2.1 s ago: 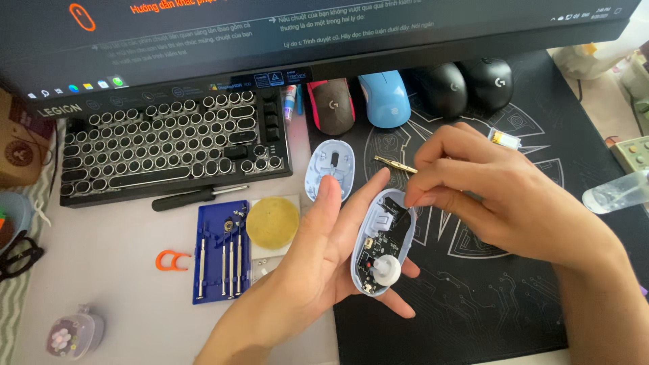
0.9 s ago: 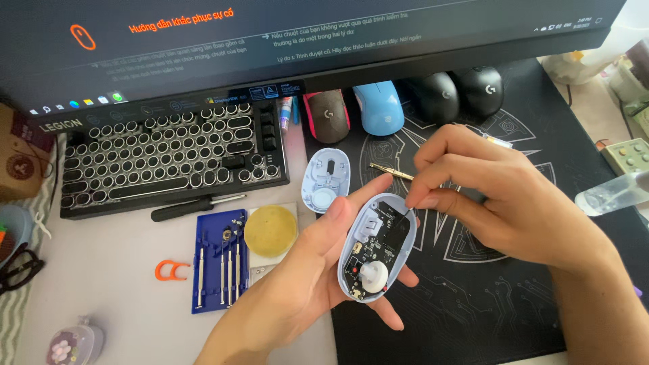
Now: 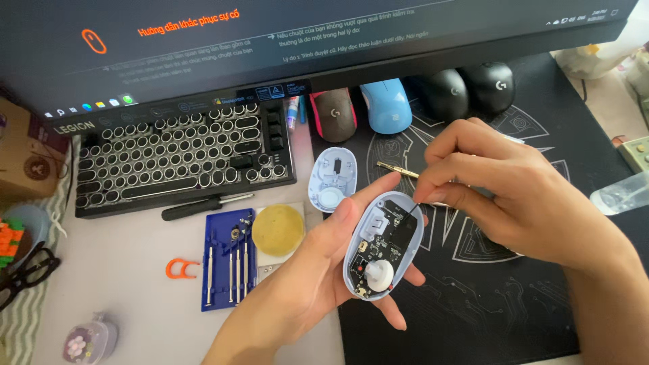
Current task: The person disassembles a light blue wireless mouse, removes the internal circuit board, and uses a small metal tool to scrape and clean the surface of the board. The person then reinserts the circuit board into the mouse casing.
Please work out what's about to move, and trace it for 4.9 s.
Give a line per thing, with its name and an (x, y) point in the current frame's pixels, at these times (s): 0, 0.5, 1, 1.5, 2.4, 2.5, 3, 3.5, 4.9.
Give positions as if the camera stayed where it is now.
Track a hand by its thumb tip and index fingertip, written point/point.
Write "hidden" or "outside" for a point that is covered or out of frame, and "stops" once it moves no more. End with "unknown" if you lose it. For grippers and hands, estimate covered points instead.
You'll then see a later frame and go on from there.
light blue mouse base with circuit board: (383, 245) (384, 246) (384, 245) (383, 245) (365, 227) (363, 225) stops
small silver precision screwdriver: (428, 194) (421, 200) (428, 196) (431, 191) (471, 194) (473, 200) (490, 269) (455, 253) (457, 242)
left hand: (349, 202)/(401, 175) (354, 210)/(402, 176) (355, 211)/(405, 176) (354, 211)/(403, 176) (397, 236)/(389, 199) (394, 232)/(384, 197) (400, 226)/(395, 190) (394, 216)/(397, 181) (389, 214)/(391, 182)
right hand: (436, 187)/(421, 200) (427, 198)/(416, 209) (433, 190)/(420, 202) (439, 186)/(426, 198) (475, 183)/(454, 186) (476, 189)/(453, 197) (431, 225)/(425, 205) (409, 201)/(404, 193) (408, 210)/(419, 207)

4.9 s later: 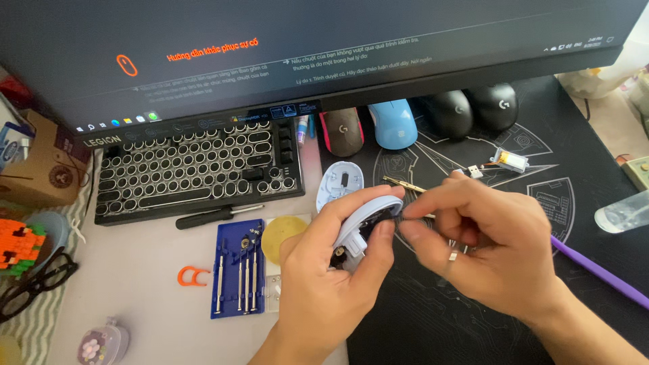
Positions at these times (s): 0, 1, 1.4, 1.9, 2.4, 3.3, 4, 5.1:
small silver precision screwdriver: (454, 251) (469, 261) (457, 269) (472, 271) (464, 270) (476, 262) (473, 257) (463, 268)
left hand: (388, 224)/(391, 194) (392, 227)/(397, 194) (394, 231)/(393, 198) (384, 221)/(383, 191) (387, 221)/(390, 189) (378, 218)/(374, 187) (392, 225)/(397, 194) (392, 227)/(388, 194)
right hand: (408, 221)/(418, 218) (408, 229)/(412, 229) (406, 229)/(412, 227) (414, 210)/(408, 209) (406, 215)/(404, 217) (420, 209)/(427, 210) (405, 228)/(412, 226) (401, 225)/(405, 217)

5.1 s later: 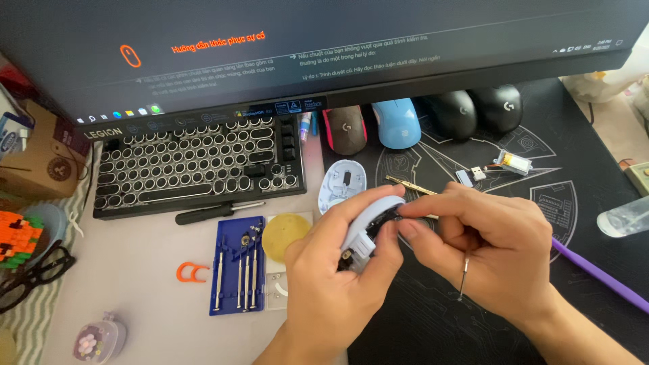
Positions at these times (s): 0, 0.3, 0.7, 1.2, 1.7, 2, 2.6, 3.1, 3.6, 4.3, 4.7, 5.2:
light blue mouse base with circuit board: (369, 228) (377, 231) (380, 232) (381, 233) (375, 234) (364, 228) (377, 232) (386, 239) (382, 238) (377, 238) (382, 238) (391, 237)
small silver precision screwdriver: (465, 269) (469, 262) (474, 258) (469, 259) (460, 270) (481, 270) (471, 264) (462, 270) (518, 258) (481, 289) (480, 274) (463, 276)
left hand: (395, 225)/(391, 192) (394, 228)/(397, 194) (393, 227)/(397, 196) (391, 227)/(397, 194) (395, 229)/(397, 199) (388, 224)/(386, 191) (388, 227)/(393, 193) (404, 234)/(405, 202) (403, 233)/(399, 198) (396, 233)/(398, 205) (395, 234)/(402, 208) (405, 235)/(412, 209)
right hand: (404, 224)/(408, 216) (408, 229)/(417, 228) (406, 231)/(418, 226) (409, 229)/(412, 228) (418, 220)/(432, 220) (419, 216)/(429, 214) (407, 220)/(406, 221) (421, 217)/(420, 230) (450, 193)/(453, 201) (410, 230)/(416, 224) (411, 234)/(421, 236) (424, 227)/(428, 237)

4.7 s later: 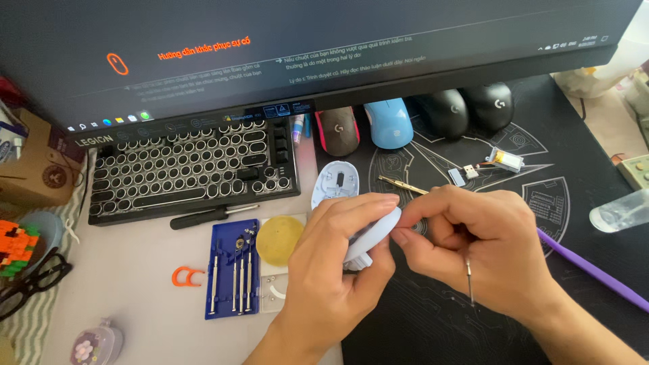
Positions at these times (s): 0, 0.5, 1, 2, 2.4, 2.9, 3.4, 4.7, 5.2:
light blue mouse base with circuit board: (370, 237) (380, 236) (374, 237) (379, 234) (360, 221) (364, 215) (362, 226) (345, 217) (352, 227)
small silver precision screwdriver: (469, 271) (452, 273) (461, 274) (457, 276) (459, 249) (455, 269) (440, 281) (441, 197) (414, 214)
left hand: (383, 233)/(388, 206) (393, 234)/(400, 207) (392, 233)/(393, 206) (381, 233)/(374, 214) (340, 208)/(334, 174) (368, 223)/(354, 177) (354, 226)/(348, 213) (353, 215)/(363, 217) (332, 208)/(371, 185)
right hand: (401, 233)/(411, 234) (413, 225)/(416, 234) (409, 217)/(440, 237) (401, 218)/(425, 229) (396, 209)/(386, 205) (401, 216)/(406, 212) (381, 236)/(387, 223) (418, 205)/(418, 203) (402, 221)/(397, 222)

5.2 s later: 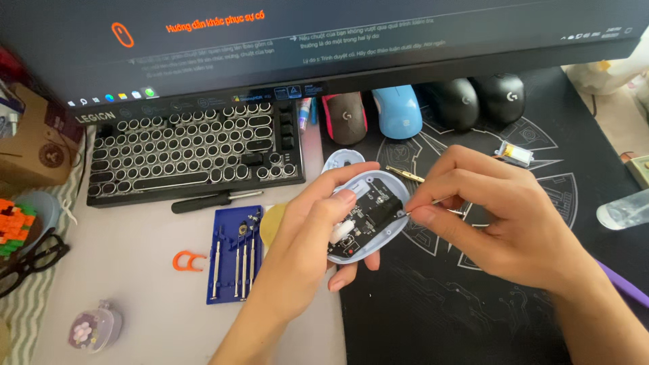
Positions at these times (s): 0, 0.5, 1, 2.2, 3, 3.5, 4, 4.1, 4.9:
small silver precision screwdriver: (431, 205) (426, 207) (434, 206) (437, 196) (436, 195) (440, 193) (452, 193) (460, 197) (461, 196)
left hand: (347, 196)/(386, 174) (355, 194)/(392, 182) (364, 207)/(390, 184) (376, 214)/(382, 177) (378, 221)/(376, 166) (382, 221)/(359, 173) (383, 223)/(357, 180) (384, 223)/(358, 180) (383, 217)/(364, 174)
right hand: (418, 211)/(413, 213) (414, 212)/(410, 212) (421, 208)/(418, 210) (428, 199)/(426, 203) (420, 196)/(417, 199) (424, 191)/(422, 201) (427, 185)/(428, 197) (433, 189)/(432, 202) (432, 185)/(433, 199)

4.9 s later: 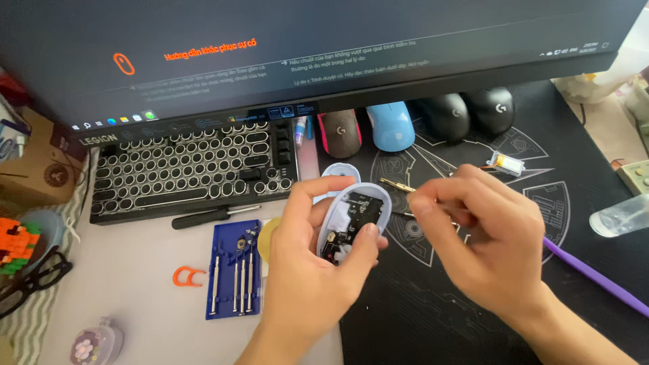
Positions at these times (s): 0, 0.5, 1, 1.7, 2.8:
light blue mouse base with circuit board: (354, 225) (346, 225) (348, 226) (346, 225) (374, 287)
small silver precision screwdriver: (448, 207) (426, 217) (422, 216) (434, 202) (477, 165)
left hand: (373, 228)/(355, 187) (366, 230)/(351, 194) (368, 231)/(354, 196) (365, 232)/(351, 195) (372, 290)/(383, 276)
right hand: (420, 197)/(421, 210) (402, 207)/(403, 215) (398, 210)/(401, 219) (411, 194)/(412, 203) (457, 167)/(449, 166)

